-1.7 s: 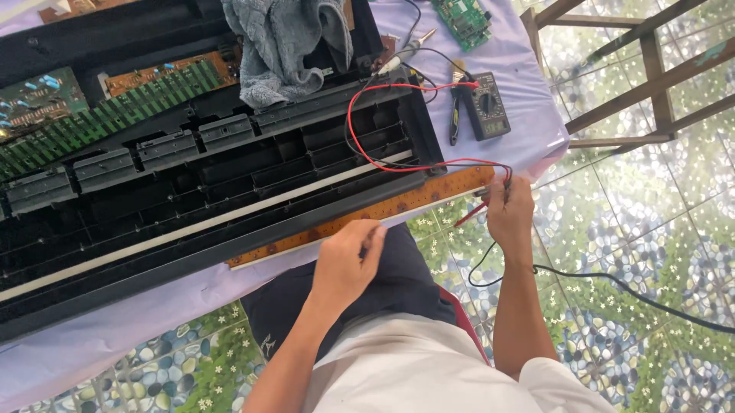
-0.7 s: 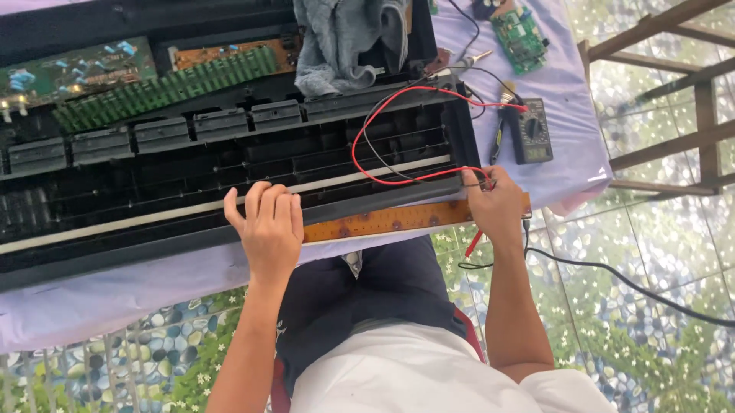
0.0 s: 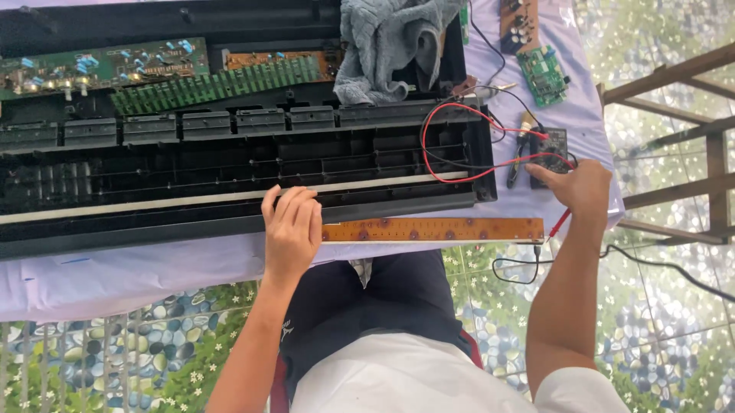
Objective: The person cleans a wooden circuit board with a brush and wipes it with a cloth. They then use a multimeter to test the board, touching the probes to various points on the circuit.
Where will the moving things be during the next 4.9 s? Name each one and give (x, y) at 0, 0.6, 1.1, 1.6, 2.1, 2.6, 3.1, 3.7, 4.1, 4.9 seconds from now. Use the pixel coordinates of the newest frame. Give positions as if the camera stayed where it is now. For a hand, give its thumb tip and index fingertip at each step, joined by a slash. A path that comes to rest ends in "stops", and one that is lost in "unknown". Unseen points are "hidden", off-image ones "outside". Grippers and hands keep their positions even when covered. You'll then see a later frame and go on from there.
long brown circuit board: (427, 229) (411, 229) stops
black digital multimeter: (549, 156) (469, 80) (356, 86) stops
red test probe with lead: (559, 224) hidden hidden (424, 282) (430, 304) (409, 295) (374, 297) (342, 306) (373, 332) (419, 249)
black test probe with lead: hidden hidden hidden hidden (427, 293) (345, 302) (319, 304) (314, 315) (324, 317) (275, 321)
left hand: (316, 206)/(317, 208) (387, 247)/(386, 228) (348, 268)/(355, 256) (395, 275)/(387, 255) (425, 291)/(428, 282) (371, 278)/(363, 304) (308, 276)/(353, 289) (313, 281)/(355, 304) (332, 279)/(358, 316) (277, 288)/(305, 290)
right hand: (528, 166)/(568, 186) (474, 117)/(484, 60) (399, 85)/(368, 32) (429, 319)/(410, 294) (456, 305)/(413, 265) (387, 282)/(385, 259) (405, 274)/(363, 262) (345, 302)/(343, 294) (359, 304)/(364, 309) (417, 257)/(428, 247)

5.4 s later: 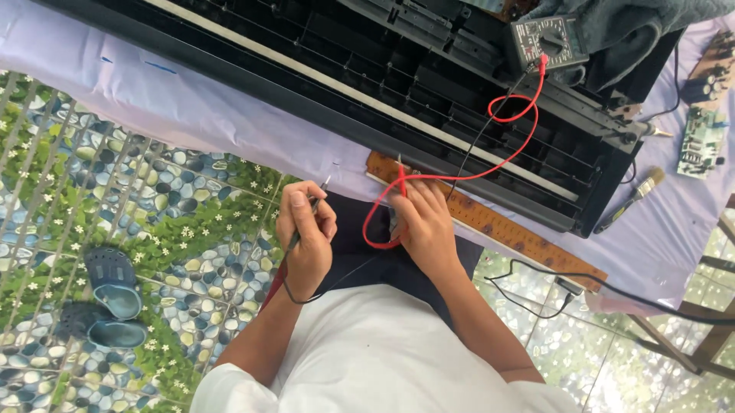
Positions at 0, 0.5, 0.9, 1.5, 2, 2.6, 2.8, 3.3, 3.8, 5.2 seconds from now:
red test probe with lead: (403, 186) (487, 173) (469, 165) (483, 152) (497, 159) (489, 220) (456, 201) (409, 169) stops
black test probe with lead: (310, 208) (308, 212) (322, 205) (327, 205) (325, 213) (328, 206) (341, 204) (344, 184) stops
left hand: (297, 193)/(325, 197) (300, 189)/(330, 196) (314, 186)/(343, 195) (317, 188)/(346, 198) (319, 193)/(347, 203) (325, 185)/(346, 193) (345, 174)/(359, 188) (347, 153)/(366, 175) (345, 150)/(366, 169) (347, 152)/(367, 169)
right hand: (403, 200)/(392, 197) (452, 191)/(461, 192) (452, 178)/(458, 189) (458, 159)/(473, 181) (454, 177)/(479, 185) (539, 228)/(489, 217) (475, 201)/(474, 200) (412, 170)/(409, 166) (408, 165)/(405, 163) (413, 169)/(411, 166)

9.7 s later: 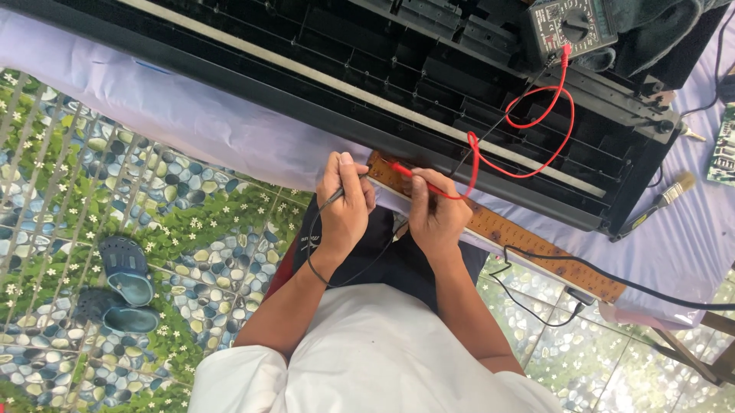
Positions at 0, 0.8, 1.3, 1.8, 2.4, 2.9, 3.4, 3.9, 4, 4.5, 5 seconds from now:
red test probe with lead: (411, 176) (422, 182) stops
black test probe with lead: (346, 188) (357, 193) (358, 193) (357, 193) (358, 193) stops
left hand: (345, 158)/(367, 176) (357, 164)/(378, 183) stops
right hand: (418, 177)/(416, 176) (434, 183)/(430, 182) (430, 182)/(428, 180) (431, 182)/(428, 180) stops

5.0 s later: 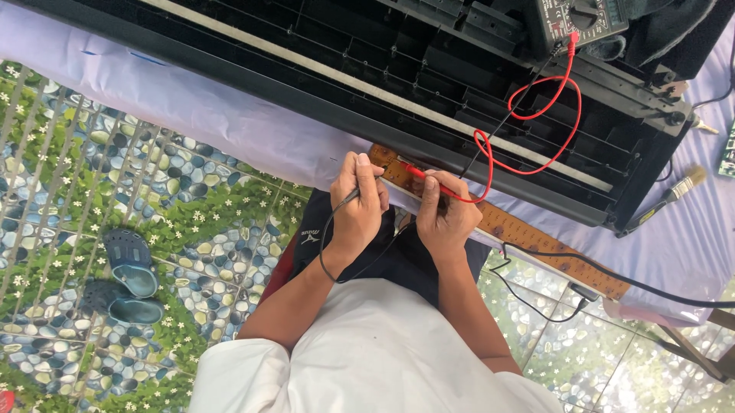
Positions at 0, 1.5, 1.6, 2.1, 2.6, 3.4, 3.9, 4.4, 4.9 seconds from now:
red test probe with lead: (427, 178) (481, 211) (475, 209) (470, 205) (470, 204) (472, 206) stops
black test probe with lead: (362, 188) (404, 205) (404, 205) (405, 203) (404, 203) (406, 205) (408, 204) (409, 204) (414, 206)
left hand: (359, 158)/(381, 177) (410, 178)/(423, 200) (409, 176)/(423, 198) (411, 175)/(425, 197) (411, 175)/(425, 198) (412, 177)/(425, 200) (414, 176)/(428, 199) (415, 177)/(429, 200) (423, 177)/(436, 201)
right hand: (437, 178)/(433, 178) (495, 215)/(489, 212) (487, 213)/(482, 210) (479, 205)/(474, 203) (481, 205)/(476, 202) (486, 208)/(482, 206) (484, 208)/(480, 205) (486, 208)/(482, 207) (492, 212)/(488, 209)

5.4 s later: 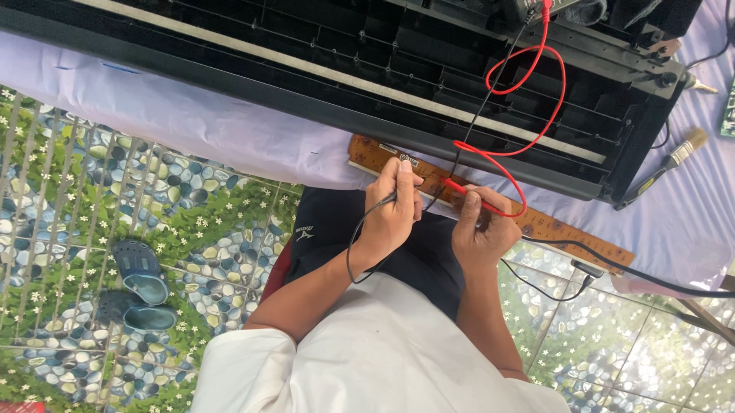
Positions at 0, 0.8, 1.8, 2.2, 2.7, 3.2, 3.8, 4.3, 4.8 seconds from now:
red test probe with lead: (463, 192) (467, 193) (468, 193) (474, 196) (474, 195) (477, 197) stops
black test probe with lead: (399, 195) (402, 198) (403, 196) (410, 197) (409, 197) (412, 198) (412, 198) (413, 197) (417, 201)
left hand: (405, 166)/(421, 187) (407, 167)/(423, 190) (408, 166)/(424, 189) (414, 167)/(430, 190) (414, 168)/(430, 191) (416, 168)/(433, 192) (417, 168)/(432, 191) (419, 169)/(435, 193) (423, 171)/(439, 195)
right hand: (477, 192)/(473, 192) (480, 193)/(476, 192) (482, 193)/(478, 192) (489, 198)/(485, 196) (488, 197)/(484, 194) (491, 198)/(488, 197) (491, 196)/(486, 195) (494, 201)/(490, 199) (494, 200)/(491, 200)

